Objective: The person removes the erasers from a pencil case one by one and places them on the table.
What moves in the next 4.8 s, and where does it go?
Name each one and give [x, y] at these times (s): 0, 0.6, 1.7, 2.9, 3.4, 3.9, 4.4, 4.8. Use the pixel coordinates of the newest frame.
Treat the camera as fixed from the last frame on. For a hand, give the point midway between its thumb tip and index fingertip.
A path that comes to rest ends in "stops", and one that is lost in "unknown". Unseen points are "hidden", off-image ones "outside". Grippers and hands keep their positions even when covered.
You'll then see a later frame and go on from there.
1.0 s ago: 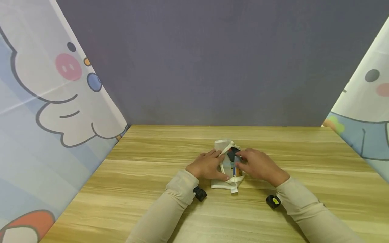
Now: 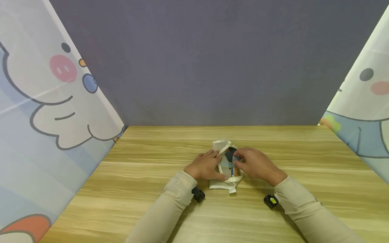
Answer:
gray rectangular eraser: [235, 161] [236, 161] [238, 163] [242, 157] [247, 155] [253, 159] [260, 156] [262, 156]
right hand: [235, 162] [236, 163] [239, 167] [244, 159] [248, 156] [254, 161] [261, 158] [264, 158]

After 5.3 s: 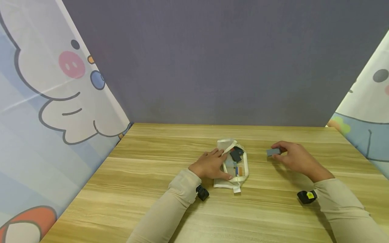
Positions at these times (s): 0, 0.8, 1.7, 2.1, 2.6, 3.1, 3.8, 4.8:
gray rectangular eraser: [274, 152] [278, 155] [283, 157] [284, 158] [284, 159] [284, 160] hidden [285, 161]
right hand: [275, 153] [279, 156] [286, 159] [287, 160] [289, 161] [285, 160] [277, 157] [255, 162]

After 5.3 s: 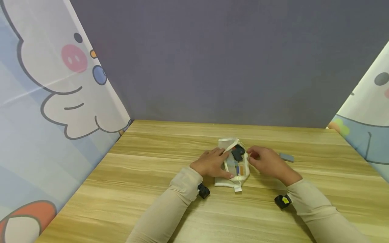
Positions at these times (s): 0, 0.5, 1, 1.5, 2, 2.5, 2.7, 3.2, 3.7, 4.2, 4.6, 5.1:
right hand: [250, 157] [243, 151] [239, 153] [237, 157] [239, 156] [242, 157] [242, 157] [240, 160] [241, 159] [242, 159] [242, 158] [239, 160]

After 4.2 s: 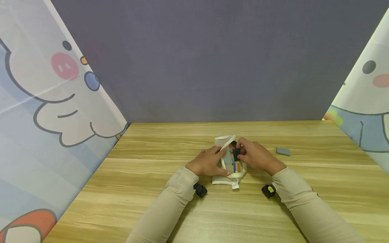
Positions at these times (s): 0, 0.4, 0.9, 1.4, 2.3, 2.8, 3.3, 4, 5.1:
black rectangular eraser: [237, 154] [237, 153] [236, 154] [237, 154] [238, 153] [238, 151] [238, 150] [240, 148] [248, 142]
right hand: [239, 155] [238, 154] [236, 156] [236, 156] [238, 154] [239, 154] [238, 151] [240, 149] [249, 143]

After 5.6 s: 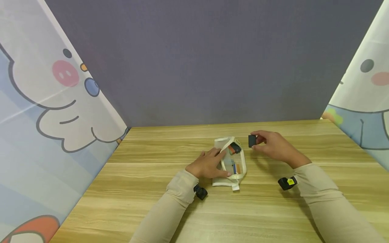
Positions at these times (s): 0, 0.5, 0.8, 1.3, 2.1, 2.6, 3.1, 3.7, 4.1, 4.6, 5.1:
black rectangular eraser: [252, 140] [255, 139] [257, 139] [259, 139] [262, 140] [264, 140] [266, 140] [267, 142] [267, 145] [266, 148] [267, 149]
right hand: [254, 141] [257, 140] [259, 140] [261, 139] [265, 140] [266, 140] [268, 139] [270, 143] [269, 145] [268, 149] [268, 149]

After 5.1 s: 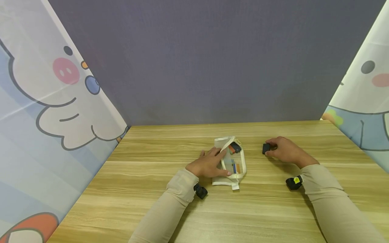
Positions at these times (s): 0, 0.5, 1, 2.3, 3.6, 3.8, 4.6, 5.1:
right hand: [269, 149] [269, 148] [269, 140] [238, 155] [237, 167] [237, 168] [239, 171] [240, 171]

